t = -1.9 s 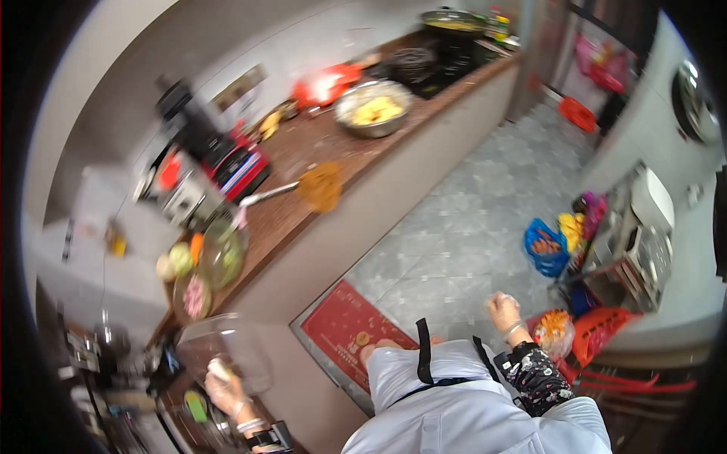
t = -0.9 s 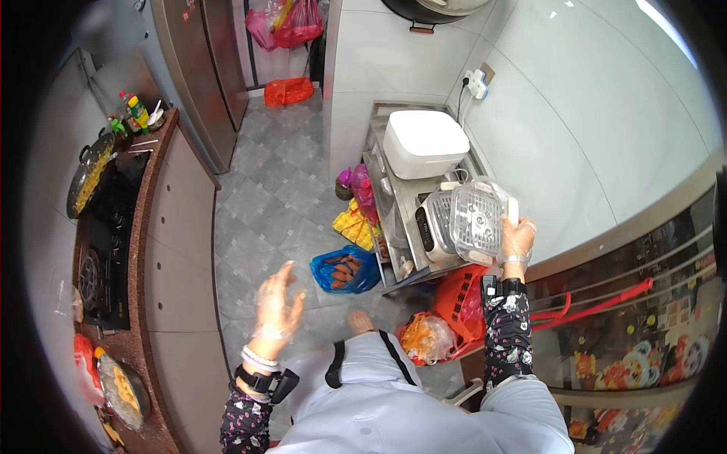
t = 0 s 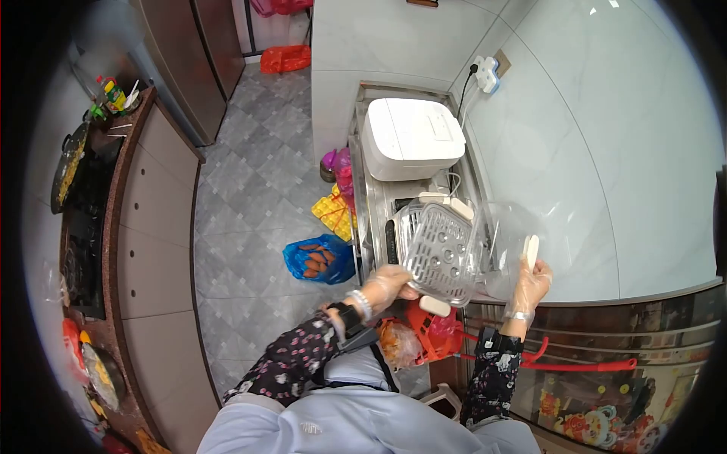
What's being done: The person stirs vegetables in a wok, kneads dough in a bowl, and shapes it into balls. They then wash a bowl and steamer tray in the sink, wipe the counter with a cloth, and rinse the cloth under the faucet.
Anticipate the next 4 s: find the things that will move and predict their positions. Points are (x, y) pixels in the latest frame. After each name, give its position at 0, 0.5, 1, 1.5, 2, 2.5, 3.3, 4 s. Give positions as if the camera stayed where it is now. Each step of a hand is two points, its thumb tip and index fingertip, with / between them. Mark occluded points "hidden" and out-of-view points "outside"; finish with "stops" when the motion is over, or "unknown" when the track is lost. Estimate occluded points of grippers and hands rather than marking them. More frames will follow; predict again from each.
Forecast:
clear plastic steamer lid: (511, 250) (445, 235) hidden hidden hidden hidden hidden hidden
perforated steel steamer tray with white handles: (443, 254) (212, 293) (145, 408) (148, 453) (121, 445) (93, 370) stops
left hand: (411, 273)/(414, 279) (207, 346)/(210, 339) (183, 442)/(182, 440) outside outside unknown
right hand: (522, 255)/(533, 260) (462, 230)/(476, 227) (249, 233)/(252, 222) (135, 440)/(139, 436) (106, 427)/(108, 427) (90, 363)/(89, 358) unknown

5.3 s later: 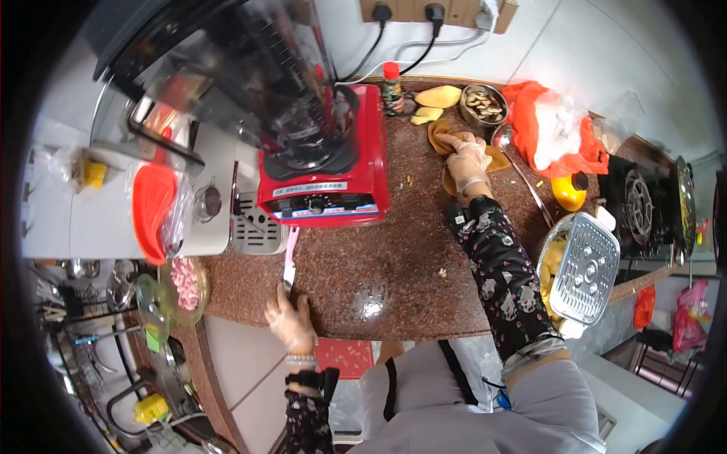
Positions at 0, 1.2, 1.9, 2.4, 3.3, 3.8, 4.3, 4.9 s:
green translucent bowl with a frog print: (152, 306) (152, 306) (152, 306) (152, 306) (154, 308) (151, 359) (158, 401) (161, 326)
metal tongs with white tips: hidden (155, 308) (155, 308) (155, 308) (157, 307) (155, 371) (164, 418) (164, 338)
brown cleaning cloth: (460, 153) (432, 257) (355, 264) (363, 258) (257, 285) (178, 284) (164, 354) (184, 275)
pink-handled knife: (290, 259) (235, 349) (199, 335) (191, 309) (173, 342) (163, 394) (165, 429) (160, 359)
translucent bowl of raw meat: (185, 286) (185, 286) (195, 290) (210, 279) (213, 252) stops
left hand: (303, 300)/(280, 286) (224, 346)/(229, 338) (193, 327)/(195, 330) (190, 315)/(198, 307) (164, 330)/(167, 330) (156, 388)/(159, 383) (169, 430)/(172, 428) (160, 360)/(161, 355)
right hand: (458, 159)/(443, 140) (416, 259)/(428, 241) (340, 272)/(348, 253) (349, 262)/(355, 245) (245, 294)/(236, 277) (164, 301)/(163, 287) (147, 354)/(144, 351) (172, 296)/(168, 273)

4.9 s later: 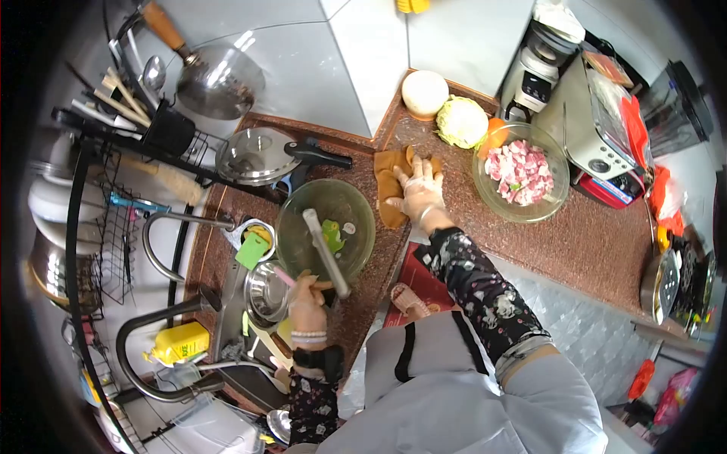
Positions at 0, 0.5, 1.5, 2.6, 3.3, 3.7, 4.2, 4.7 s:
green translucent bowl with a frog print: (325, 233) (336, 198) stops
metal tongs with white tips: (326, 252) (351, 203) stops
brown cleaning cloth: (398, 182) (418, 173) stops
pink-handled knife: (291, 281) hidden hidden (329, 197) stops
steel ladle: (653, 214) (653, 214) (648, 206) (372, 275) (264, 279) (273, 281) stops
small shiny steel bowl: (281, 426) (281, 426) (281, 426) (281, 426) (292, 413) (294, 424) (283, 434) hidden
left hand: (311, 282)/(313, 275) (319, 246)/(317, 240) (397, 330)/(383, 322) (343, 386)/(337, 379) (320, 422)/(315, 420) (324, 428)/(324, 425) (316, 436)/(331, 426) (242, 398)/(244, 389)
right hand: (395, 198)/(403, 168) (431, 211)/(439, 183) (643, 234)/(648, 230) (415, 311)/(398, 310) (255, 326)/(242, 318) (213, 307)/(190, 303) (209, 306)/(186, 304) (290, 318)/(284, 313)

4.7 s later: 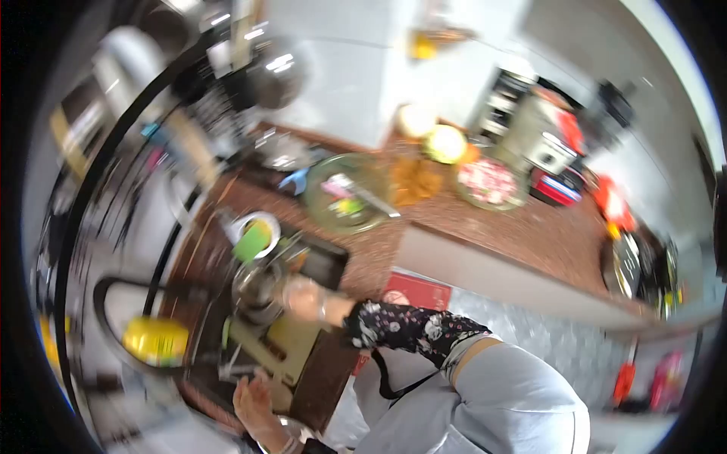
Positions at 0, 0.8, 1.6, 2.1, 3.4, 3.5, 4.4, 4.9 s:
perforated steel steamer tray with white handles: (628, 264) (628, 264) (602, 239) stops
steel mixing bowl of yellow dough: (617, 268) (617, 268) (590, 252) stops
yellow lid with a black knob: (613, 230) (613, 230) (613, 230) (613, 230) (569, 195) (579, 190) (573, 191) (573, 191)
metal peeler: hidden hidden (626, 258) (626, 258) (626, 258) (626, 258) (623, 231) (576, 257)
left hand: (243, 388)/(242, 381) (517, 257)/(511, 256) (598, 235)/(586, 218) (638, 222)/(632, 204) (613, 261)/(602, 254) (611, 258)/(601, 250) (626, 269)/(621, 262) (571, 345)/(560, 341)
right hand: (293, 307)/(287, 302) (607, 282)/(604, 283) (614, 287)/(611, 286) (625, 218)/(625, 216) (588, 197)/(585, 189) (602, 202)/(597, 194) (623, 237)/(622, 233) (586, 262)/(577, 256)

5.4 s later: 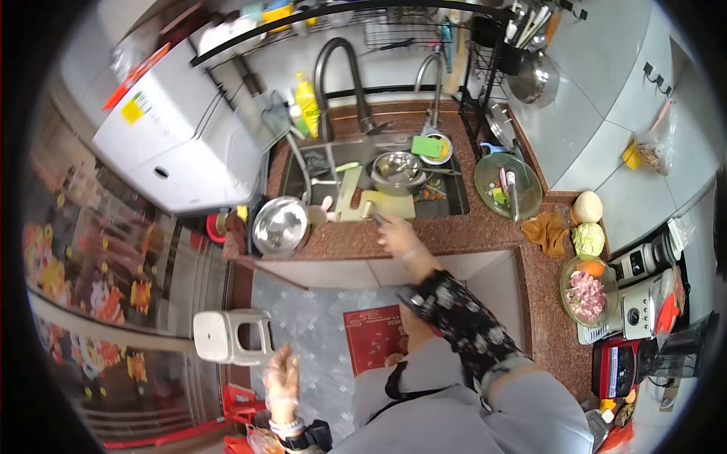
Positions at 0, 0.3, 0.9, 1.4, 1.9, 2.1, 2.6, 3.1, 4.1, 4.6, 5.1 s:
perforated steel steamer tray with white handles: (579, 447) (579, 447) (579, 447) (579, 447) (577, 443) (567, 431) (564, 431) (582, 448) outside (604, 449) (603, 448)
steel mixing bowl of yellow dough: (568, 444) (568, 444) (568, 444) (568, 444) (568, 443) (557, 429) (553, 431) (571, 450) outside (592, 450) (591, 449)
brown cleaning cloth: (546, 232) (546, 232) (549, 229) (583, 393) outside outside (586, 447) outside outside hidden outside
left hand: (297, 363)/(286, 351) (313, 284)/(306, 276) (398, 203)/(404, 197) (525, 351)/(536, 342) (546, 448)/(548, 442) (532, 431)/(533, 425) (521, 431)/(527, 431) (551, 451)/(549, 452) outside outside (579, 453)/(573, 453)
right hand: (382, 223)/(378, 217) (372, 193)/(373, 188) (537, 226)/(546, 224) (573, 404)/(586, 405) outside outside (598, 448)/(592, 449) outside outside unknown

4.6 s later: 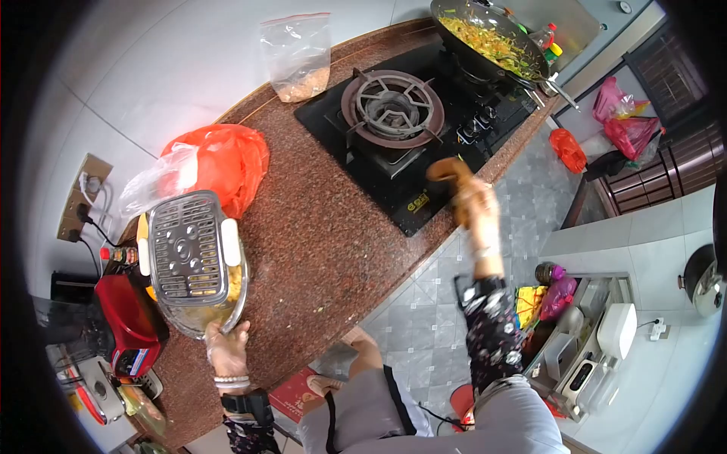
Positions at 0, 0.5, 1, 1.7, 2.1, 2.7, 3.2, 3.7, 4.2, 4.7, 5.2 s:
steel mixing bowl of yellow dough: (199, 278) (201, 273) (202, 273) (202, 271) (202, 264) (197, 260) (197, 260) (197, 260) hidden hidden hidden
brown cleaning cloth: (454, 184) (459, 202) (434, 185) (408, 238) (353, 219) (280, 315) (197, 398) (166, 439) outside outside outside
left hand: (215, 320)/(225, 312) (209, 317)/(220, 312) (210, 317)/(219, 312) (211, 315)/(219, 311) (208, 306)/(216, 300) (214, 448)/(222, 431) outside outside outside outside outside
right hand: (465, 191)/(468, 180) (460, 204)/(464, 195) (432, 200)/(426, 184) (413, 248)/(410, 219) (368, 224)/(347, 208) (275, 327)/(272, 299) (202, 405)/(194, 394) (171, 445)/(165, 437) outside outside outside

